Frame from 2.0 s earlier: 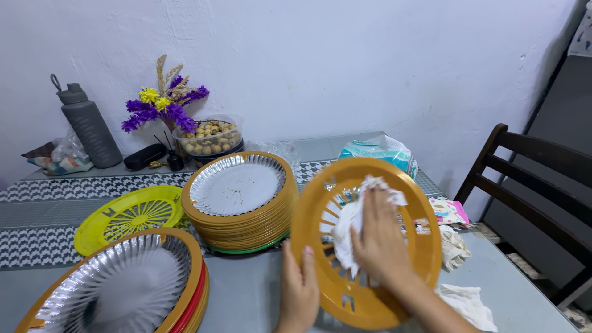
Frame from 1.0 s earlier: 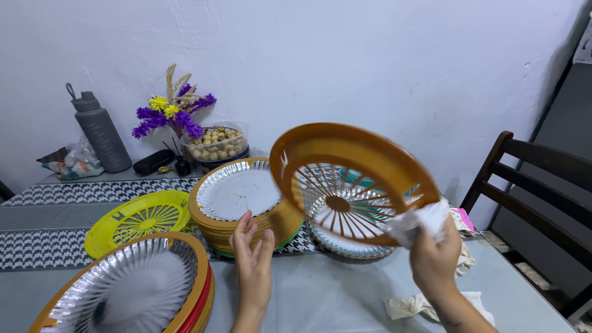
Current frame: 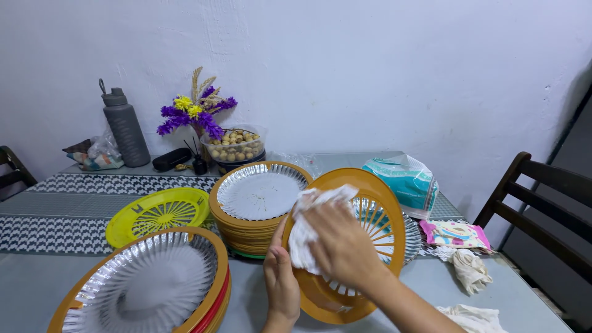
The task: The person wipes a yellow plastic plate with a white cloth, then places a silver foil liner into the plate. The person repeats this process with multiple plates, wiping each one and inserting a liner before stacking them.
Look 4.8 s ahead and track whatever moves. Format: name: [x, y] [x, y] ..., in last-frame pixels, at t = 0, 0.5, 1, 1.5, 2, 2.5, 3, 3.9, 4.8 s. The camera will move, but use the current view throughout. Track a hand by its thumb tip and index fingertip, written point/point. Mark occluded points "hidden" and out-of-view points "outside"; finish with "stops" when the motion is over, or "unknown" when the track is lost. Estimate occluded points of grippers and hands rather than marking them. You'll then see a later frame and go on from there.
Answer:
yellow plastic plate: [344, 245] [326, 218] [312, 209] [342, 225] [341, 232] [341, 242] [311, 222] [325, 231] [341, 246]
white wiping cloth: [313, 222] [289, 241] [365, 232] [383, 222] [384, 218] [374, 180] [412, 228] [412, 240] [429, 236]
left hand: [273, 248]/[286, 220] [242, 241]/[266, 210] [251, 235]/[269, 224] [284, 237]/[304, 233] [279, 236]/[296, 233] [268, 240]/[283, 235] [240, 236]/[252, 224] [254, 234]/[269, 229] [270, 235]/[283, 229]
right hand: [314, 241]/[309, 209] [293, 281]/[278, 247] [348, 256]/[353, 223] [364, 241]/[373, 208] [364, 238]/[356, 218] [347, 200]/[346, 179] [408, 230]/[403, 211] [402, 238]/[392, 225] [413, 229]/[397, 229]

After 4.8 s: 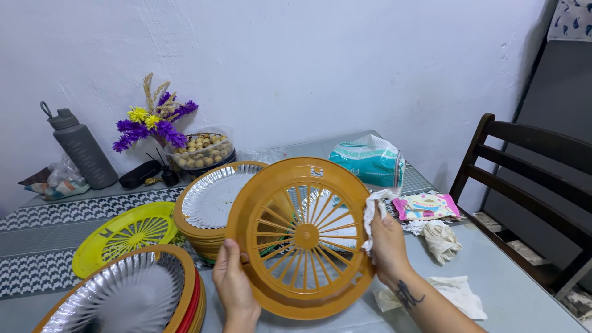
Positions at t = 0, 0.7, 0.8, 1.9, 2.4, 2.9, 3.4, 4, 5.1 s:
yellow plastic plate: [303, 238] [338, 164] [300, 213] [286, 220] [257, 211] [243, 203] [237, 202] [304, 220] [297, 209]
white wiping cloth: [375, 217] [372, 224] [293, 254] [232, 269] [304, 266] [369, 263] stops
silver foil liner: [362, 213] [362, 213] [362, 213] [362, 213] [362, 213] [362, 213] [335, 200] [277, 218] [302, 218]
left hand: [227, 241]/[242, 232] [271, 248]/[266, 224] [255, 257]/[271, 220] [224, 239]/[252, 220] [192, 245]/[214, 221] [176, 253]/[198, 225] [168, 255]/[193, 224] [235, 241]/[267, 227] [271, 249]/[264, 234]
right hand: [372, 208]/[359, 210] [378, 222]/[373, 205] [326, 265]/[310, 246] [269, 294]/[250, 261] [410, 217]/[407, 213] [378, 212]/[400, 207] [379, 197]/[386, 189] [345, 210]/[355, 198] [362, 216]/[362, 206]

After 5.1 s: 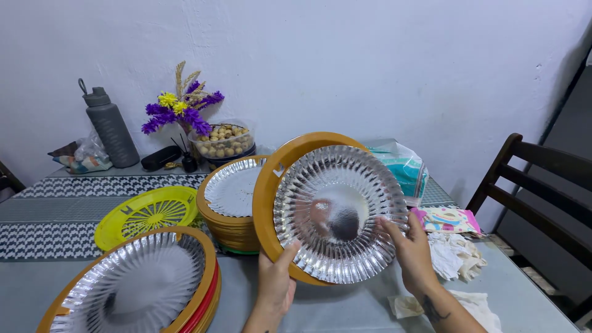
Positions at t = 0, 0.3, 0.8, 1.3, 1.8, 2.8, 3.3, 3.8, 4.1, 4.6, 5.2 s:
yellow plastic plate: [324, 208] [337, 219] [331, 240] [329, 237] [323, 247] [322, 239] [324, 226] [344, 248] [341, 262] [350, 261] [311, 145]
silver foil liner: [339, 215] [353, 227] [340, 248] [331, 255] [324, 266] [320, 256] [325, 246] [344, 257] [344, 276] [345, 266] [300, 160]
left hand: [296, 244]/[289, 228] [287, 239]/[280, 216] [277, 235]/[267, 227] [285, 241]/[272, 219] [342, 219]/[344, 179] [347, 206]/[362, 196] [347, 204]/[363, 201] [371, 185]/[360, 189] [360, 188]/[351, 191] [379, 219]/[355, 186] [273, 117]/[266, 105]
right hand: [387, 224]/[388, 214] [393, 221]/[399, 209] [376, 233]/[383, 220] [366, 239]/[384, 213] [358, 248]/[370, 211] [360, 250]/[361, 217] [372, 244]/[361, 217] [395, 238]/[386, 207] [375, 243]/[372, 213] [369, 231]/[396, 205] [337, 264]/[337, 241]

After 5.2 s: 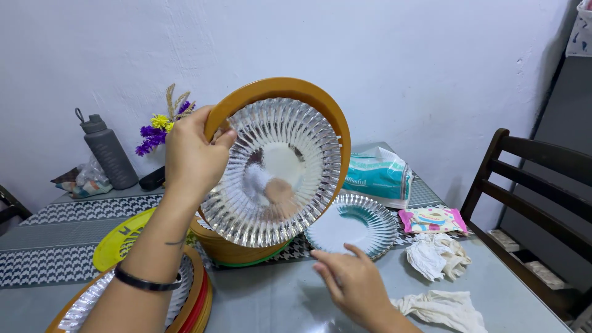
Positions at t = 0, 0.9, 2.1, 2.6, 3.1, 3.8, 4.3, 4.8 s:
yellow plastic plate: [276, 157] [317, 193] [317, 202] [320, 196] [317, 196] [309, 256] [304, 267] [304, 272]
silver foil liner: [271, 172] [318, 196] [324, 187] [326, 191] [323, 194] [308, 255] [303, 267] [303, 275]
left hand: [235, 134]/[228, 124] [264, 196]/[249, 182] [309, 252]/[316, 256] [304, 253]/[313, 252] [312, 255]/[316, 252] [255, 236]/[251, 219] [303, 201]/[295, 210] [309, 199]/[296, 224]
right hand: [316, 271]/[315, 248] [353, 233]/[356, 227] [350, 239]/[350, 239] [337, 253]/[341, 243] [371, 223]/[363, 217] [357, 235]/[363, 217] [353, 248]/[351, 210] [355, 246]/[351, 224]

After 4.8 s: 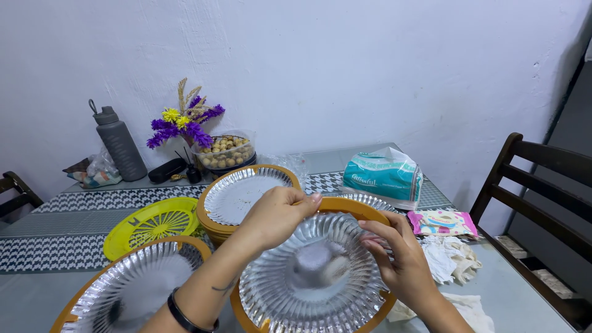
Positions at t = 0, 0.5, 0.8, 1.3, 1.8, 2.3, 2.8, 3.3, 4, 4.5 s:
yellow plastic plate: [314, 269] [318, 270] [322, 262] [336, 260] [329, 254] [329, 269] [311, 268] [316, 263] [143, 263] [133, 307]
silver foil liner: [314, 272] [319, 273] [323, 265] [329, 269] [321, 263] [325, 272] [311, 269] [315, 264] [142, 257] [134, 297]
left hand: [322, 198]/[307, 221] [327, 232]/[315, 216] [330, 226]/[319, 199] [331, 231]/[320, 202] [316, 221]/[324, 199] [322, 219]/[330, 199] [310, 210]/[309, 179] [279, 221]/[272, 215] [90, 262]/[71, 242] [77, 321]/[72, 325]
right hand: [366, 246]/[362, 223] [369, 245]/[365, 220] [369, 240]/[370, 216] [337, 215]/[337, 196] [336, 218]/[346, 199] [335, 217]/[346, 198] [352, 203]/[361, 189] [372, 210]/[370, 196] [409, 204]/[395, 207] [422, 203]/[408, 210]

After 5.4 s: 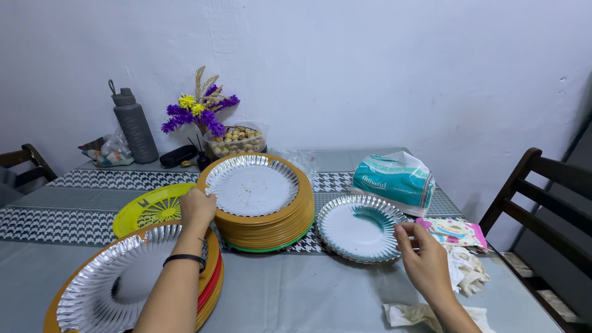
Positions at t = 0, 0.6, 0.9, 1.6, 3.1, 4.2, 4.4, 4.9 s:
yellow plastic plate: [252, 189] [321, 193] [339, 208] [361, 234] [355, 254] [337, 259] [340, 257] [348, 259]
crumb-speckled silver foil liner: [252, 186] [321, 192] [340, 208] [361, 233] [357, 262] [348, 276] [353, 266] [359, 263]
left hand: [215, 196]/[203, 198] [264, 216]/[255, 204] [288, 240]/[282, 220] [312, 259]/[318, 243] [280, 246]/[296, 267] [273, 233]/[293, 241] [281, 237]/[294, 236] [283, 238]/[297, 240]
right hand: [398, 230]/[398, 230] [384, 237]/[389, 219] [396, 234]/[406, 212] [417, 228]/[417, 228] [411, 229]/[413, 222] [422, 234]/[420, 231] [425, 230]/[423, 228] [424, 224]/[421, 225]

